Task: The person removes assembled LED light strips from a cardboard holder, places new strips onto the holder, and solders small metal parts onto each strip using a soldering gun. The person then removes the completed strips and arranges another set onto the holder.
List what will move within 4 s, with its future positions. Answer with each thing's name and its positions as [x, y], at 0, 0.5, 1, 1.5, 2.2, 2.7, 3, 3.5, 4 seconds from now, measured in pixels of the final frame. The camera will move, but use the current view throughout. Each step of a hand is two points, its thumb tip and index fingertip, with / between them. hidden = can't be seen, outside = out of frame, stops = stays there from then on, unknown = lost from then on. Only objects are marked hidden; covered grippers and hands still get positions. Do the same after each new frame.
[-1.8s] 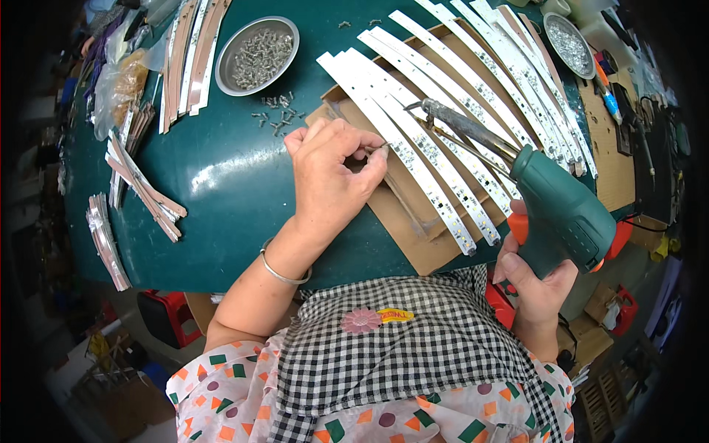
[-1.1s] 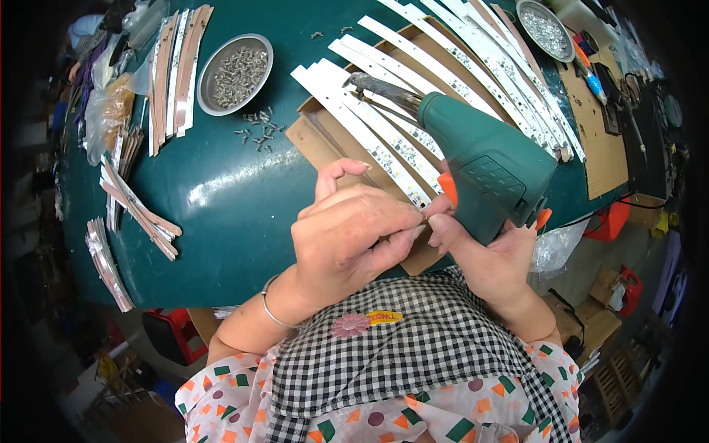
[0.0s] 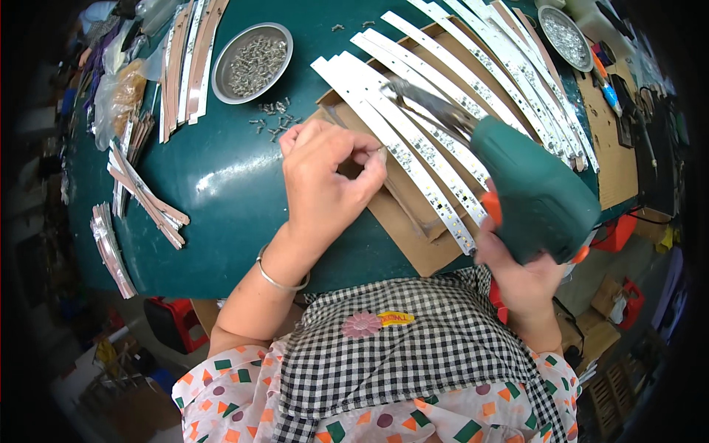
green soldering gun: [526, 183] [536, 198] [538, 196] [539, 196] [541, 197] [541, 198] [538, 198] [547, 192] [556, 184]
right hand: [469, 244]/[485, 213] [496, 262]/[514, 214] [500, 253]/[515, 207] [501, 256]/[516, 204] [502, 258]/[516, 220] [502, 257]/[517, 219] [501, 256]/[517, 215] [506, 253]/[524, 206] [517, 244]/[536, 189]

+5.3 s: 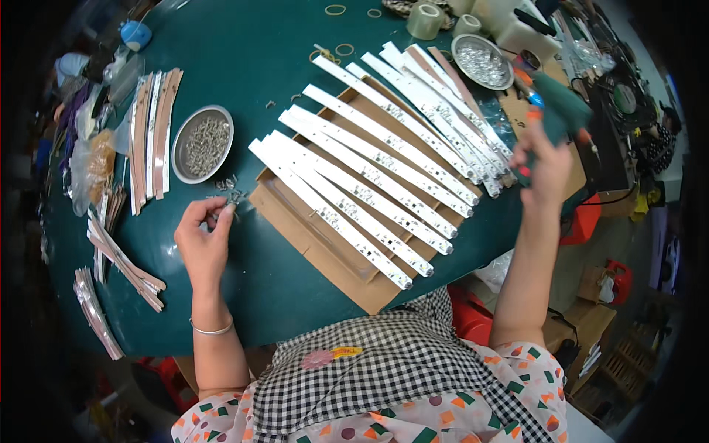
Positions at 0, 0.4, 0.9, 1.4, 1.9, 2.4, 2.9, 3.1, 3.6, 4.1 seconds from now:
green soldering gun: [557, 105] [578, 138] [548, 181] [506, 177] [414, 203] [416, 204] [429, 199] [427, 201] [439, 200] [454, 200]
small wire-legged metal part: hidden [231, 204] [244, 206] [271, 217] [355, 259] [361, 265] [368, 264] [369, 266] [372, 263] [385, 261]
left hand: [226, 211]/[223, 204] [228, 210]/[224, 203] [238, 214]/[233, 209] [260, 220]/[259, 218] [340, 259]/[343, 252] [348, 260]/[354, 260] [352, 263]/[357, 259] [352, 265]/[356, 259] [359, 265]/[360, 258] [261, 224]/[255, 222]
right hand: [539, 121]/[531, 119] [545, 180]/[555, 153] [505, 235]/[514, 184] [457, 241]/[470, 187] [366, 273]/[371, 219] [370, 279]/[379, 216] [371, 280]/[386, 210] [370, 285]/[381, 217] [380, 269]/[398, 209] [383, 273]/[407, 209]

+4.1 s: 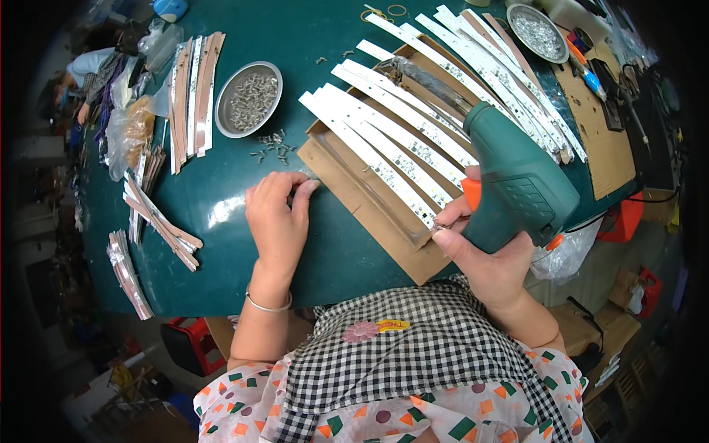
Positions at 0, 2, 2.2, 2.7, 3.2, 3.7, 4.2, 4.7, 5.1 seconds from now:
green soldering gun: [514, 168] [526, 179] [555, 186] [547, 198] [523, 200] [522, 199] [544, 190] [566, 178] [557, 179]
white curved LED strip: [384, 172] [383, 164] [387, 183] [383, 187] stops
small wire-legged metal part: [439, 227] [407, 180] [388, 164] stops
small wire-legged metal part: hidden hidden hidden hidden hidden hidden hidden [312, 183] [365, 205]
left hand: [307, 183]/[302, 181] [401, 191]/[403, 188] [380, 169]/[381, 164] [381, 166]/[381, 165] [383, 167]/[382, 166] [383, 167]/[381, 166] [382, 167]/[382, 162] [304, 189]/[300, 178] [360, 211]/[351, 203]
right hand: [435, 240]/[465, 173] [458, 222]/[466, 197] [487, 229]/[513, 177] [516, 256]/[526, 202] [493, 261]/[498, 227] [492, 259]/[497, 228] [513, 257]/[524, 193] [536, 241]/[540, 189] [508, 241]/[518, 187]

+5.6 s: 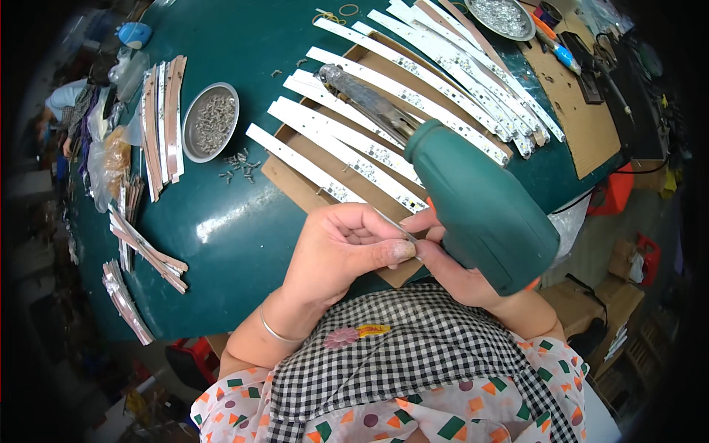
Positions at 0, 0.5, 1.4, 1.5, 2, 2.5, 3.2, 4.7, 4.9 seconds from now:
green soldering gun: [474, 197] [496, 171] [541, 171] [542, 170] [537, 177] [501, 188] [504, 185] [581, 160] [553, 164]
small wire-legged metal part: [413, 240] [417, 236] [360, 154] stops
left hand: [398, 246]/[393, 235] [412, 252]/[408, 237] [353, 160]/[352, 159] [354, 159]/[352, 160] [353, 157]/[352, 159] [352, 161]/[352, 163] [356, 160]/[353, 163] [252, 186]/[244, 181] [258, 182]/[248, 176]
right hand: [422, 244]/[413, 224] [423, 245]/[447, 172] [469, 222]/[496, 165] [475, 224]/[505, 166] [483, 239]/[503, 180] [470, 245]/[477, 210] [471, 247]/[479, 218] [535, 226]/[548, 163] [511, 230]/[521, 169]

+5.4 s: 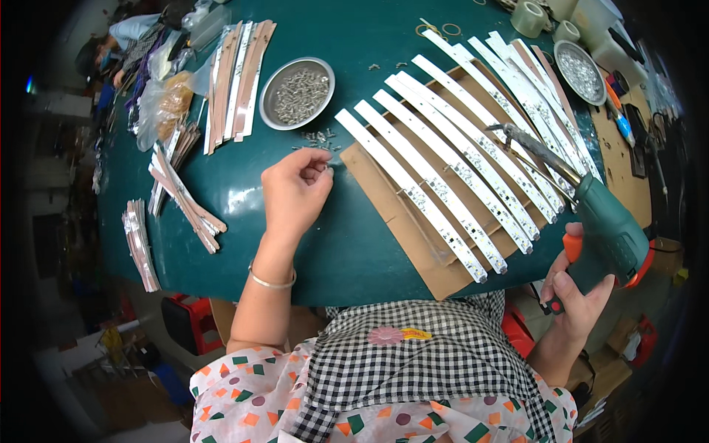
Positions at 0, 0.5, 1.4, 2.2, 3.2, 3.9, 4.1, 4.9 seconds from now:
green soldering gun: [605, 225] [550, 203] [580, 198] [570, 221] [562, 218] [592, 216] [595, 216] [587, 216]
small wire-legged metal part: [331, 164] [482, 240] [468, 163] [453, 148] stops
left hand: [329, 170]/[325, 159] [473, 256]/[467, 238] [458, 163]/[461, 160] [444, 152]/[440, 151] [445, 156]/[443, 156] [447, 154]/[444, 154] [445, 156]/[443, 156] [437, 156]/[436, 149]
right hand: [562, 269]/[577, 220] [496, 250]/[523, 194] [515, 228]/[531, 203] [525, 267]/[546, 226] [522, 264]/[534, 239] [544, 261]/[565, 215] stops

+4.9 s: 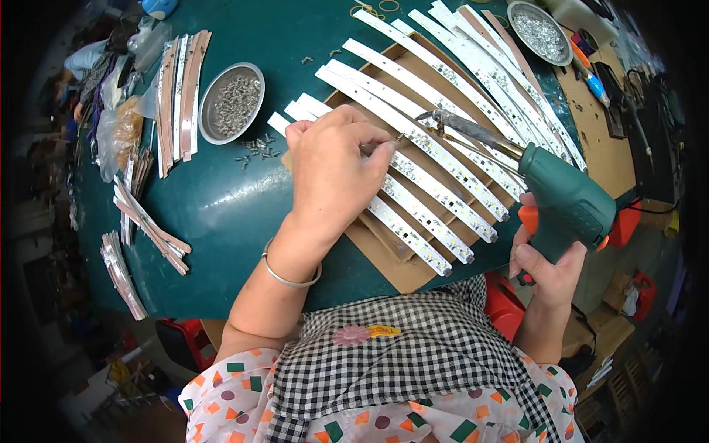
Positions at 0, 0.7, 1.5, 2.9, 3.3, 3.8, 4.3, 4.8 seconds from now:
green soldering gun: [563, 193] [537, 188] [515, 209] [540, 191] [535, 195] [555, 186] [656, 169] [664, 129]
left hand: [383, 146]/[381, 138] [389, 145]/[386, 143] [389, 145]/[386, 144] [390, 148]/[383, 145] [389, 147]/[384, 145] [390, 146]/[384, 145] [386, 148]/[375, 141] [265, 163]/[263, 157]
right hand: [516, 251]/[535, 194] [498, 243]/[511, 206] [496, 222]/[520, 189] [499, 239]/[518, 195] [495, 247]/[511, 210] [507, 242]/[524, 192] [608, 180]/[617, 151] [624, 153]/[639, 125]

